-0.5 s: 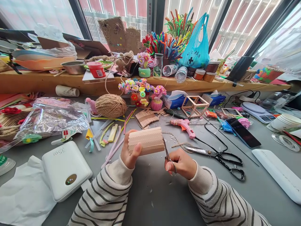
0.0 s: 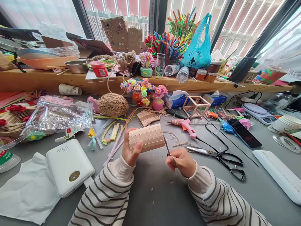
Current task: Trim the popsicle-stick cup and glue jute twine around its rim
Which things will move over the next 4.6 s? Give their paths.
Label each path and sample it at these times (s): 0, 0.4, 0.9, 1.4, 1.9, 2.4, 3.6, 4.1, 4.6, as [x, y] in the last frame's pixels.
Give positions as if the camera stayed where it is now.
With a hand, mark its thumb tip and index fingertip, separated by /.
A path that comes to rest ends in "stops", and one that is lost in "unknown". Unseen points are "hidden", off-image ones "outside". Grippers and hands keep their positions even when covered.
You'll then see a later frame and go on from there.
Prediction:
right hand: [162, 159]/[173, 172] [169, 163]/[173, 177] [162, 159]/[171, 173] [159, 164]/[172, 169] [165, 166]/[171, 172] [172, 162]/[174, 178] [173, 161]/[174, 178] [170, 160]/[174, 179] [168, 159]/[173, 177]

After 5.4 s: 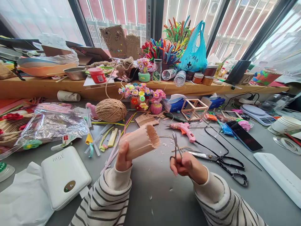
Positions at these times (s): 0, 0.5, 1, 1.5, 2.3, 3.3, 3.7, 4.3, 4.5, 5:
popsicle-stick cup: [140, 142] [133, 139] [134, 138] [136, 145] [141, 148] [138, 144] [139, 145] [140, 146] [139, 145] [139, 143]
small metal scissors: [177, 149] [168, 155] [176, 148] [168, 153] [165, 160] [166, 155] [165, 154] stops
left hand: [125, 140]/[133, 132] [115, 138]/[130, 133] [120, 143]/[129, 125] [122, 143]/[126, 129] [132, 157]/[127, 133] [126, 145]/[126, 130] [127, 147]/[129, 132] [130, 152]/[127, 132] [129, 150]/[127, 133] [127, 146]/[129, 134]
right hand: [186, 156]/[179, 176] [169, 147]/[161, 168] [164, 153]/[166, 152] [161, 161]/[168, 169] [159, 164]/[166, 173] [162, 163]/[169, 164] [157, 165]/[168, 165] [160, 158]/[168, 165] [161, 156]/[169, 164] [161, 156]/[169, 162]

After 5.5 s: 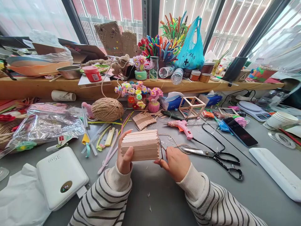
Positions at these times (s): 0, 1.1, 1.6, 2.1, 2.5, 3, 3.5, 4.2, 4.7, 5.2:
popsicle-stick cup: [141, 146] [127, 138] [132, 133] [139, 141] [131, 167] [126, 133] [126, 129] [144, 140] [144, 139] [145, 141]
small metal scissors: [162, 151] [162, 147] [167, 149] [189, 154] [191, 149] [177, 144] [174, 144] [171, 143] [167, 144] [164, 148]
left hand: [129, 147]/[130, 133] [109, 138]/[126, 133] [115, 137]/[138, 131] [122, 151]/[138, 126] [120, 143]/[133, 142] [111, 136]/[134, 132] [122, 138]/[133, 129] [150, 151]/[131, 129] [146, 147]/[137, 132] [149, 146]/[136, 136]
right hand: [154, 161]/[166, 157] [154, 152]/[159, 163] [156, 154]/[158, 157] [170, 153]/[165, 151] [174, 151]/[167, 149] [167, 150]/[161, 155] [165, 147]/[162, 155] [163, 148]/[164, 154] [161, 151]/[169, 159] [157, 156]/[166, 157]

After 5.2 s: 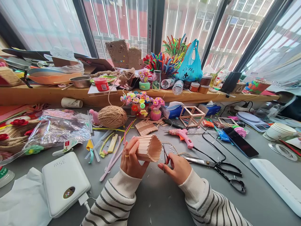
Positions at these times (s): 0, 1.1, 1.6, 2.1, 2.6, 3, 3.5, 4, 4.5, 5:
right hand: [158, 164]/[168, 165] [164, 158]/[171, 164] [166, 157]/[172, 163] [163, 159]/[172, 165] [165, 158]/[173, 165] [167, 156]/[173, 164] [161, 164]/[172, 163] [165, 159]/[175, 164] [167, 157]/[175, 163] [167, 157]/[175, 163]

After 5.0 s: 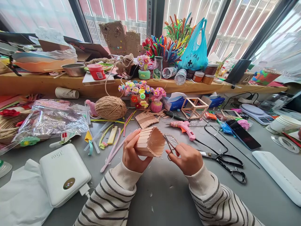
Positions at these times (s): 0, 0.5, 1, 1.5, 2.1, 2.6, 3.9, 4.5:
popsicle-stick cup: [150, 142] [152, 142] [155, 145] [155, 145] [156, 145] [157, 147] stops
left hand: [155, 151]/[142, 137] [156, 151]/[144, 137] [157, 152]/[149, 139] [158, 153]/[149, 138] [158, 154]/[151, 139] [158, 155]/[151, 139] [154, 159]/[151, 138] [153, 159]/[151, 139]
right hand: [169, 149]/[177, 155] [167, 151]/[178, 154] [170, 149]/[179, 153] [171, 148]/[179, 154] [174, 146]/[179, 152] [174, 148]/[179, 153] [171, 151]/[179, 156] [173, 150]/[179, 155]

